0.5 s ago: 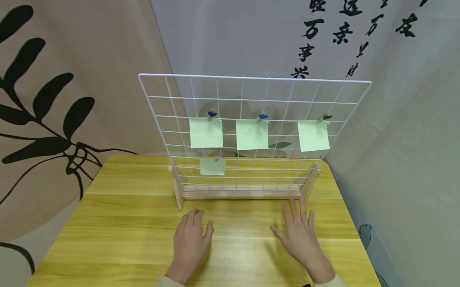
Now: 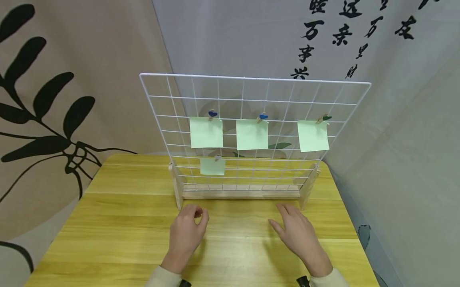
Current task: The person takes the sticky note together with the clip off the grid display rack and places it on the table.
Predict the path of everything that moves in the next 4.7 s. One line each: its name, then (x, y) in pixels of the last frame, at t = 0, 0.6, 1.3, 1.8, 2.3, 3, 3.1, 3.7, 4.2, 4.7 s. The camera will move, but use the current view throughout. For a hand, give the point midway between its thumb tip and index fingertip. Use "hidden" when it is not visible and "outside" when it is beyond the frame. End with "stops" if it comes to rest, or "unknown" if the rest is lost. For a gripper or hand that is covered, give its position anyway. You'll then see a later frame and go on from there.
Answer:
left hand: (200, 212) (198, 195) (188, 185) (184, 179) (181, 171) (184, 160) (184, 159) (183, 154) (185, 151) (183, 149)
right hand: (268, 212) (251, 202) (241, 193) (235, 186) (230, 175) (230, 161) (229, 159) (226, 143) (220, 125) (210, 112)

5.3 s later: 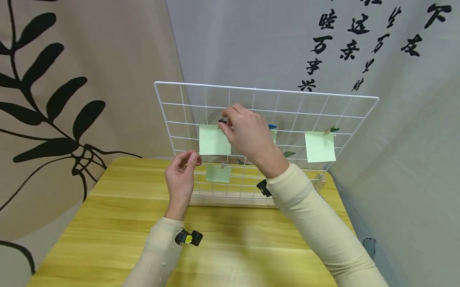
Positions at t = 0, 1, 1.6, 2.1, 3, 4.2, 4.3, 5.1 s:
light green sticky note: (214, 140) (214, 140) (214, 140) (215, 139) (215, 140) (213, 145) (214, 146) (211, 154)
left hand: (192, 153) (197, 150) (197, 150) (199, 150) (199, 152) (198, 157) (199, 158) (195, 167)
right hand: (217, 122) (218, 120) (217, 121) (218, 122) (219, 123) (222, 122) (222, 122) (224, 130)

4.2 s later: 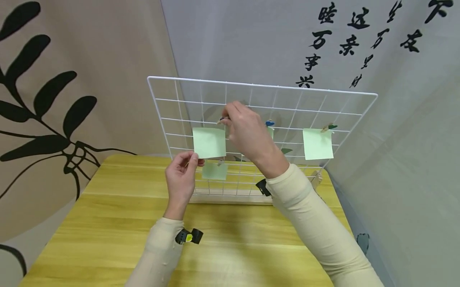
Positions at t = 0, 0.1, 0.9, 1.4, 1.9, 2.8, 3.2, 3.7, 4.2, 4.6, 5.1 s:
light green sticky note: (209, 143) (211, 144) (207, 152) (207, 158) (205, 160) (200, 165) (198, 167) (198, 171) (199, 174) (197, 176) (199, 179)
small wooden clip with blue heart: (221, 120) (221, 120) (222, 128) (224, 130) (225, 134) (223, 144) (226, 150) (228, 156) (229, 159) (230, 159) (235, 163)
left hand: (194, 155) (195, 156) (191, 165) (191, 170) (190, 173) (185, 178) (183, 180) (183, 183) (183, 187) (181, 190) (182, 191)
right hand: (218, 120) (219, 120) (221, 128) (223, 131) (224, 135) (221, 147) (223, 151) (227, 158) (228, 162) (229, 162) (234, 165)

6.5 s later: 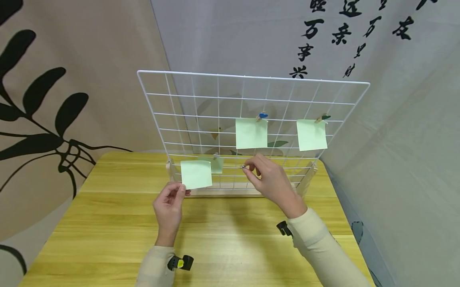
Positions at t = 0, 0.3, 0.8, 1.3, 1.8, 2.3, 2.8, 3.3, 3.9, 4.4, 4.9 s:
light green sticky note: (196, 175) (196, 175) (198, 177) (199, 179) (202, 181) (203, 182) (206, 183) (206, 186) (206, 187) (205, 188) (206, 192)
small wooden clip with blue heart: (244, 167) (248, 168) (257, 171) (258, 171) (264, 169) (273, 172) (279, 175) (282, 180) (285, 183) (287, 185) (288, 186)
left hand: (181, 187) (181, 187) (182, 190) (183, 191) (186, 193) (187, 195) (190, 195) (190, 197) (190, 198) (190, 200) (190, 203)
right hand: (241, 169) (244, 170) (252, 173) (255, 172) (262, 171) (269, 174) (276, 178) (278, 183) (281, 186) (283, 187) (285, 188)

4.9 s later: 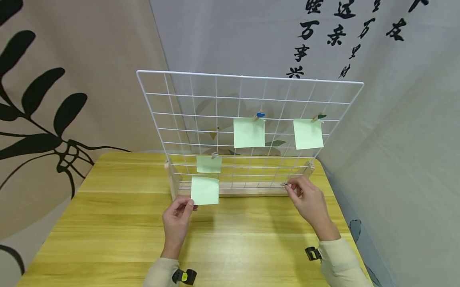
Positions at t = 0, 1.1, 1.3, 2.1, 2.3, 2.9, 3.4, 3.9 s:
light green sticky note: (205, 191) (204, 195) (204, 197) (202, 201) (201, 202) (201, 206) stops
small wooden clip with blue heart: (285, 184) (289, 190) (289, 191) (287, 194) (288, 195) (287, 198) (286, 200) (285, 203)
left hand: (189, 202) (188, 206) (188, 207) (187, 211) (187, 212) (186, 215) stops
right hand: (282, 187) (285, 193) (286, 194) (284, 197) (284, 198) (284, 200) (283, 202) (281, 205)

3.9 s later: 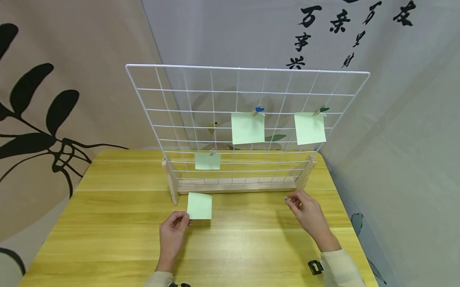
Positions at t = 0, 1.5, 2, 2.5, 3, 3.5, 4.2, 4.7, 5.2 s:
light green sticky note: (200, 206) (202, 209) (202, 211) (202, 211) (201, 212) (201, 213) stops
small wooden clip with blue heart: (286, 199) (285, 203) (285, 204) (287, 205) (287, 207) (287, 208) (286, 211) stops
right hand: (282, 201) (281, 205) (281, 206) (282, 207) (283, 208) (283, 210) (282, 212) stops

